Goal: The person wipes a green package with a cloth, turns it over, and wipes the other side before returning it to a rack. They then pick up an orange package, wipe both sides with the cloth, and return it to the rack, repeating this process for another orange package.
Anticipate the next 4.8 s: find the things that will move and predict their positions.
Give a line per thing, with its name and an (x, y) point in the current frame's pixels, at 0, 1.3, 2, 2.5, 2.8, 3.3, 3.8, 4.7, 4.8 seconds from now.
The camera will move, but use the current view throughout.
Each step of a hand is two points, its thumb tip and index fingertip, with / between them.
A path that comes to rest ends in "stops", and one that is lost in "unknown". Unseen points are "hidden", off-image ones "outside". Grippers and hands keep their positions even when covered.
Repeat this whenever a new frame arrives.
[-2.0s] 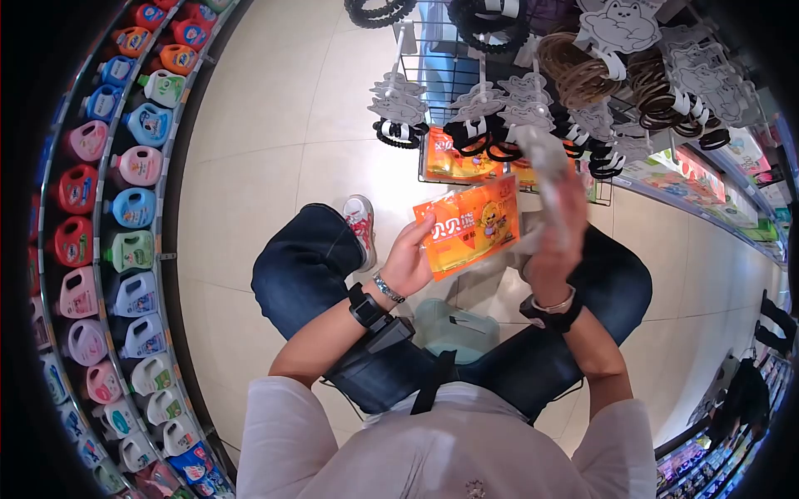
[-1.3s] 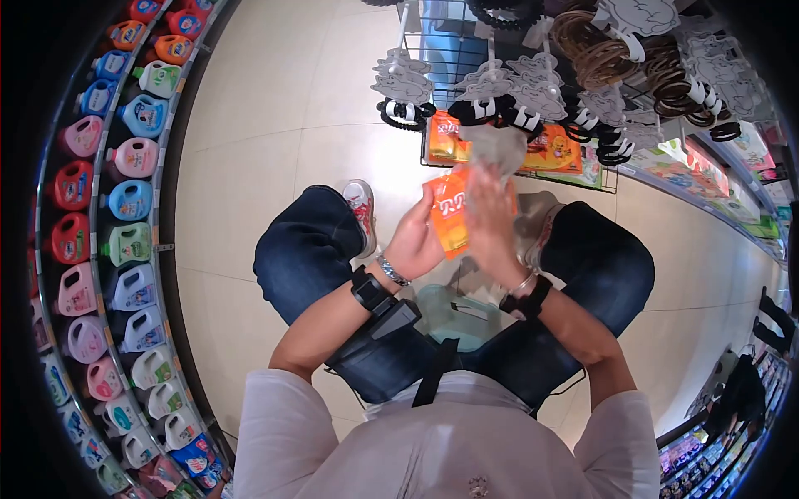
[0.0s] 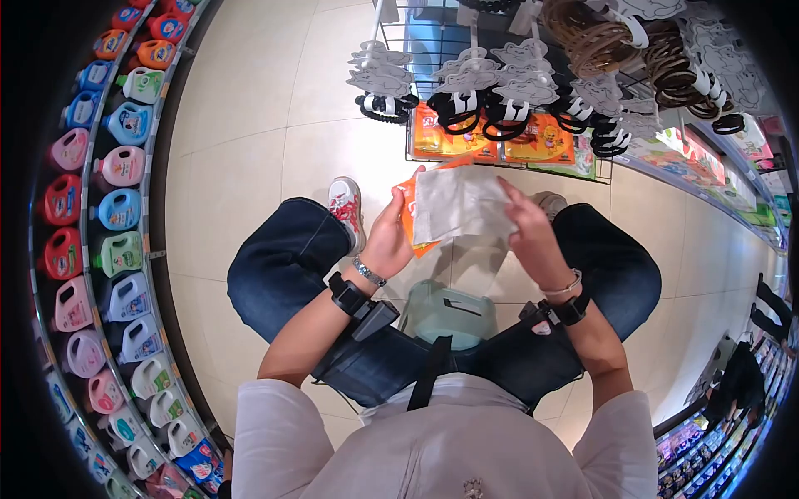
white cloth: (459, 205) (513, 188) (425, 267) (435, 191) (421, 237) (466, 176) (440, 203) (525, 185) (545, 203)
orange package: (431, 200) (459, 217) (427, 206) (447, 242) (441, 200) (442, 213) (434, 206) (471, 176) (495, 168)
left hand: (396, 186)/(425, 172) (410, 179)/(449, 170) (410, 187)/(433, 184) (423, 187)/(460, 185) (404, 177)/(445, 171) (407, 169)/(443, 152) (392, 165)/(427, 146) (401, 182)/(422, 182) (396, 179)/(413, 179)
right hand: (506, 219)/(497, 183) (502, 184)/(491, 184) (446, 275)/(434, 257) (438, 217)/(447, 165) (416, 277)/(417, 221) (456, 196)/(475, 148) (453, 234)/(438, 195) (508, 184)/(512, 175) (530, 174)/(528, 177)

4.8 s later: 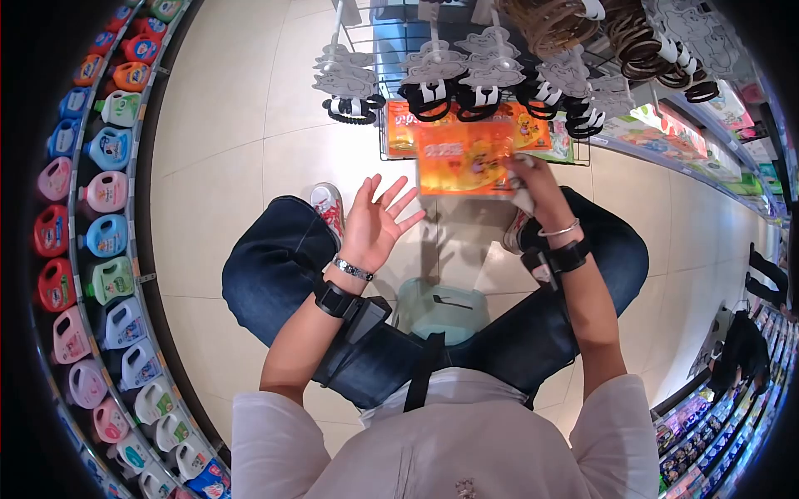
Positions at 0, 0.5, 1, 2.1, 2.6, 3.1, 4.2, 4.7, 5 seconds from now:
white cloth: (522, 190) (560, 146) (482, 139) (540, 221) (526, 183) (456, 189) (435, 184) (498, 172) (460, 214)
orange package: (466, 158) (511, 127) stops
orange package: (418, 130) (418, 130) (418, 130) (453, 204) (453, 193) (460, 204) (440, 182) (409, 190) (406, 180)
left hand: (370, 180)/(387, 178) (375, 180)/(388, 175) (376, 180)/(388, 173) (399, 181)/(425, 184) (414, 183)/(438, 180) (432, 189)/(459, 184) (402, 175)/(441, 169) (376, 180)/(402, 175) (391, 186)/(420, 184)
right hand: (505, 162)/(503, 166) (547, 119)/(549, 122) (469, 137)/(479, 126) (514, 199)/(504, 195) (542, 169)/(540, 148) (438, 200)/(453, 157) (432, 206)/(426, 168) (519, 150)/(514, 129) (526, 160)/(480, 160)

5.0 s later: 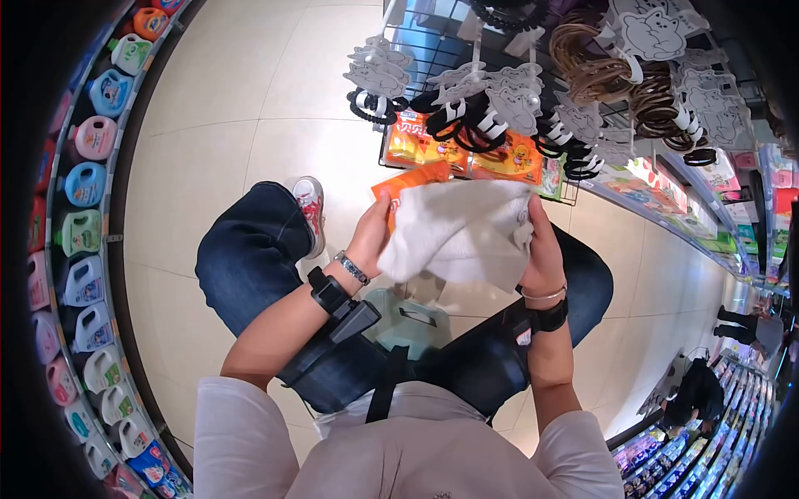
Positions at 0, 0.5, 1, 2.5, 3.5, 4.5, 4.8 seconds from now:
white cloth: (457, 232) (466, 211) (456, 197) (403, 256) (395, 243) (464, 190) (440, 232)
orange package: (406, 190) (417, 201) (431, 211) (423, 197) (428, 200) (431, 207) (386, 202)
left hand: (389, 192)/(417, 196) (395, 186)/(428, 186) (408, 194)/(443, 192) (396, 191)/(423, 194) (392, 185)/(429, 194) (396, 178)/(434, 181) (355, 182)/(388, 177)
right hand: (530, 193)/(485, 184) (499, 198)/(501, 182) (437, 203)/(463, 163) (417, 278)/(398, 254) (400, 269)/(397, 224) (469, 220)/(468, 181) (448, 254)/(430, 223)

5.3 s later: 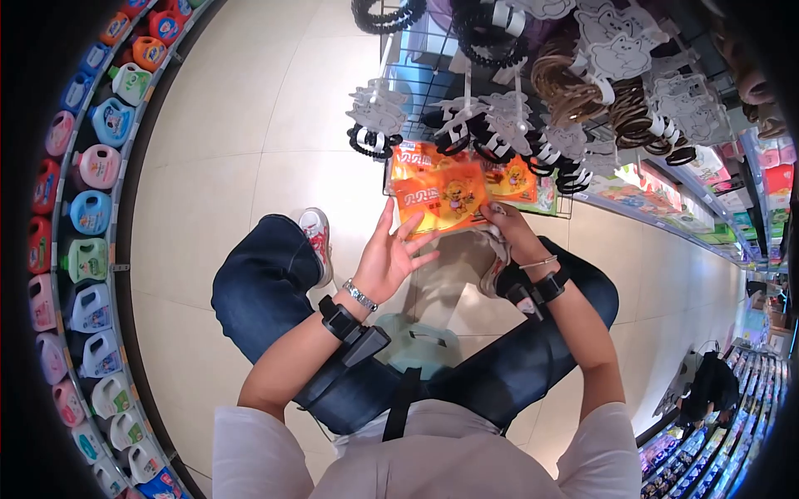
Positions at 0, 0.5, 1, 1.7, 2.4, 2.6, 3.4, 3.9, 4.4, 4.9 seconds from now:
white cloth: (498, 232) (544, 189) hidden hidden (522, 270) (522, 223) (458, 209) (471, 195) (451, 215) (475, 203)
orange package: (441, 198) (502, 184) (512, 182) stops
orange package with white sticker: (427, 160) (427, 160) (427, 160) (424, 180) (478, 240) (461, 227) (462, 246) (473, 235) (470, 230) (475, 244)
left hand: (391, 212)/(396, 196) (387, 212)/(396, 199) (399, 213)/(409, 203) (405, 212)/(413, 201) (415, 234)/(429, 228) (399, 220)/(423, 218) (417, 231)/(438, 229) (417, 222)/(445, 221) (415, 222)/(441, 221) (429, 230)/(454, 230)
right hand: (485, 206)/(476, 209) (529, 186)/(534, 186) (468, 195)/(474, 182) (475, 183)/(481, 172) (498, 253)/(494, 262) (512, 210)/(509, 210) (455, 227)/(467, 196) (463, 211)/(477, 182) (441, 242)/(456, 202) (460, 223)/(479, 190)

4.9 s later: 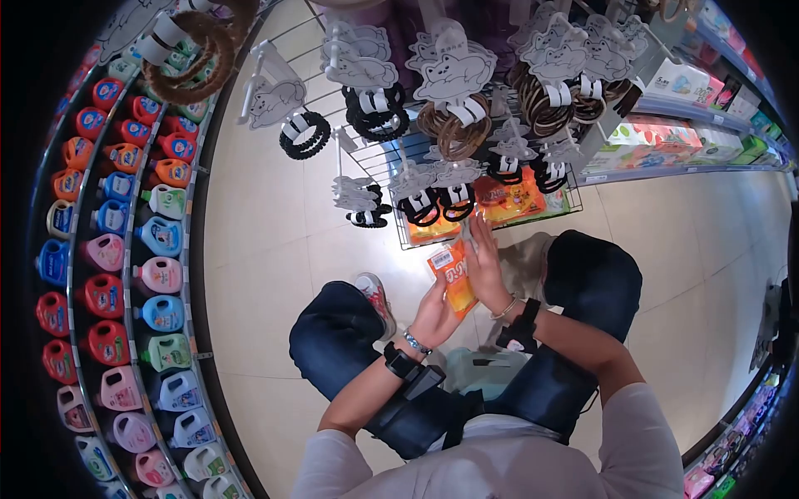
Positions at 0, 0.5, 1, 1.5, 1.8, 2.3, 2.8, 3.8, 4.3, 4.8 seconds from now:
white cloth: (469, 235) (473, 235) (497, 237) (481, 339) (455, 316) (451, 279) (446, 317) (556, 211) (519, 213) (483, 215)
orange package with white sticker: (454, 274) (446, 266) (448, 265) (454, 302) (444, 305) (426, 303) (432, 284) (498, 200) (498, 203) (503, 197)
left hand: (437, 270)/(463, 262) (425, 268)/(451, 256) (405, 270)/(434, 259) (427, 292)/(428, 286) (444, 299)/(460, 290) (419, 297)/(444, 283) (429, 299)/(444, 290) (425, 283)/(431, 269) (427, 284)/(433, 269) (434, 283)/(441, 265)
right hand: (462, 255)/(469, 222) (468, 250)/(476, 220) (500, 232)/(497, 215) (472, 294)/(453, 293) (453, 319)/(448, 292) (453, 297)/(446, 269) (449, 322)/(437, 300) (541, 182)/(537, 186) (514, 206)/(521, 202) (464, 209)/(468, 208)

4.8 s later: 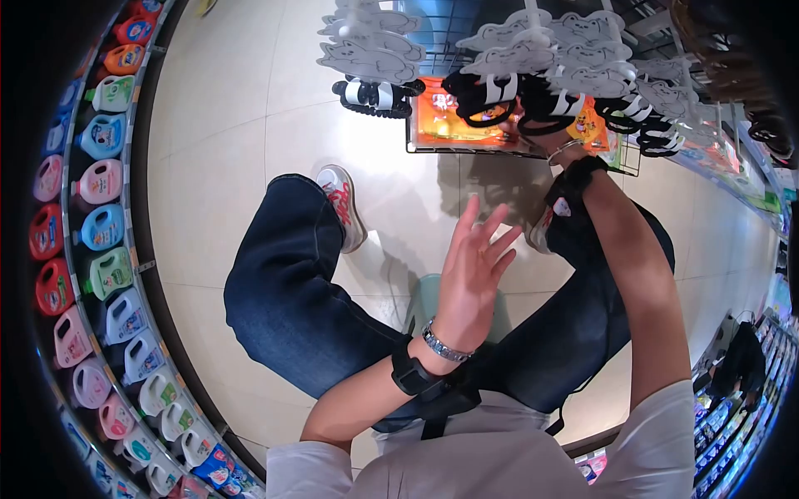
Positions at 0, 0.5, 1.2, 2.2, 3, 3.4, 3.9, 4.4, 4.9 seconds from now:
white cloth: (524, 135) (569, 149) (601, 238) (604, 217) (505, 243) (581, 183) (456, 251) (507, 186) (516, 195)
orange package: (464, 117) (486, 124) (500, 225) (485, 214) (476, 259) (496, 228) (486, 202) (484, 230) (484, 231)
left hand: (475, 233)/(479, 200) (472, 226)/(480, 203) (442, 214)/(482, 200) (447, 208)/(480, 193) (472, 230)/(499, 217) (447, 212)/(483, 199) (439, 210)/(475, 192) (458, 214)/(493, 188) (457, 211)/(493, 187)
right hand: (502, 119)/(504, 118) (547, 125)/(540, 126) (601, 211)/(593, 182) (635, 204)/(615, 159) (521, 222)/(530, 197) (589, 192)/(597, 181) (444, 279)/(456, 214) (485, 205)/(502, 156) (499, 208)/(520, 161)

